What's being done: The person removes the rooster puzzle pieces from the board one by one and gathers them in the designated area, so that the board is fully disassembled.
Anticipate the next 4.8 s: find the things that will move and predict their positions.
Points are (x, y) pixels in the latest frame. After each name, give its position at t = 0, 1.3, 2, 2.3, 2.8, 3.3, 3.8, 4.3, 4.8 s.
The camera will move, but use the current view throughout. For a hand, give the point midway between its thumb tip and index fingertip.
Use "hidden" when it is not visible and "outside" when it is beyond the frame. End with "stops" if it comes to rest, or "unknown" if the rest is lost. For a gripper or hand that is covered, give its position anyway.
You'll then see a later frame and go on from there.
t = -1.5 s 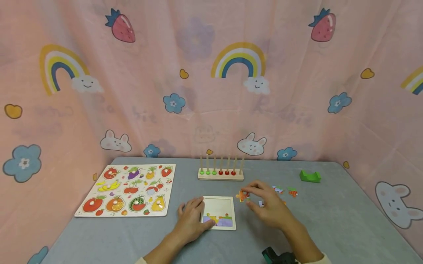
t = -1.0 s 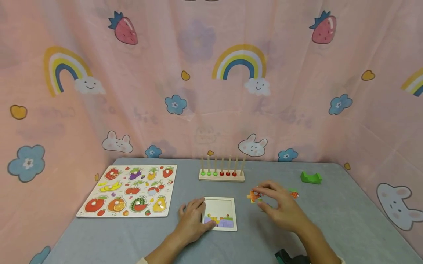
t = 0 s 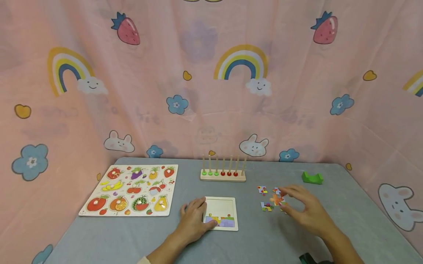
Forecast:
orange jigsaw piece: (277, 199) (298, 204) (298, 209) stops
right hand: (283, 197) (305, 201) (305, 204) (304, 205) (306, 206) (307, 200) (299, 195) (287, 193) (271, 192)

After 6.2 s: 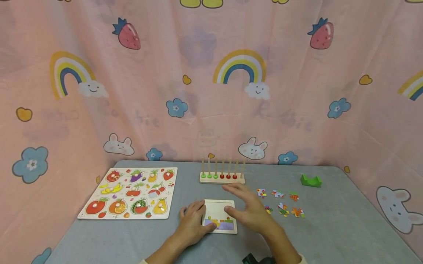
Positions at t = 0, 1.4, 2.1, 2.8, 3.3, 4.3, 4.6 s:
right hand: (228, 196) (217, 209) (216, 214) (216, 218) stops

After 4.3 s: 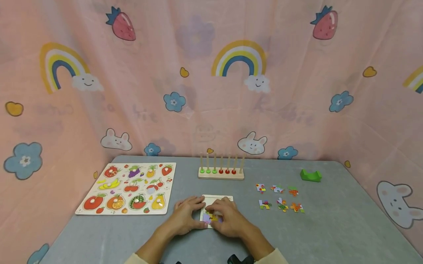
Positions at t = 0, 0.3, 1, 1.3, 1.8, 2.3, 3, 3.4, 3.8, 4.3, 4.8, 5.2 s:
purple corner jigsaw piece: (208, 218) (208, 217) (218, 208) (226, 206) (239, 208) (255, 211) (265, 214) (266, 216) (267, 219) (268, 223) stops
right hand: (215, 215) (212, 216) (224, 205) (231, 203) (244, 204) (261, 207) (270, 210) (272, 211) (273, 214) (273, 218) (272, 215) (270, 208)

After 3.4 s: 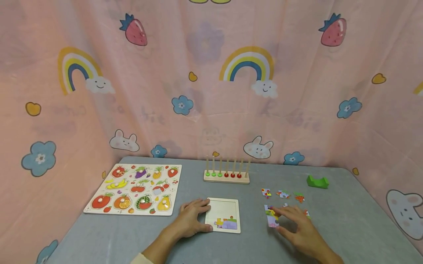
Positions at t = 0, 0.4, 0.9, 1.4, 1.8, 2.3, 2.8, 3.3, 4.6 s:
purple corner jigsaw piece: (272, 220) (273, 224) (274, 227) stops
right hand: (278, 216) (278, 220) (278, 223) (278, 220) (276, 212) (266, 207) (244, 204) (231, 208) (230, 224)

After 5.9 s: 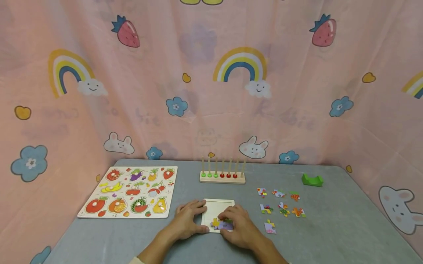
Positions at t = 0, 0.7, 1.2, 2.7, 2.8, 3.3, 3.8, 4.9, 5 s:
yellow and purple jigsaw piece: (217, 224) (218, 221) (227, 217) (268, 215) (271, 216) (282, 217) (288, 220) (290, 226) (290, 226)
right hand: (226, 224) (225, 221) (234, 216) (275, 215) (277, 215) (287, 215) (293, 219) (293, 223) (294, 222)

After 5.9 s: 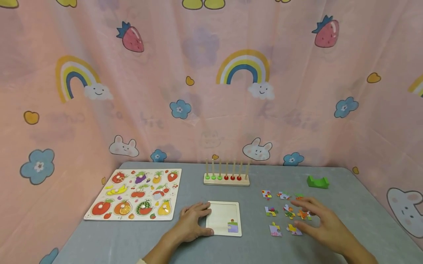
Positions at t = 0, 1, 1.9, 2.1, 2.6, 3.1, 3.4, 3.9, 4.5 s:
right hand: (295, 211) (263, 206) (240, 208) (239, 209) (235, 217) (234, 221) stops

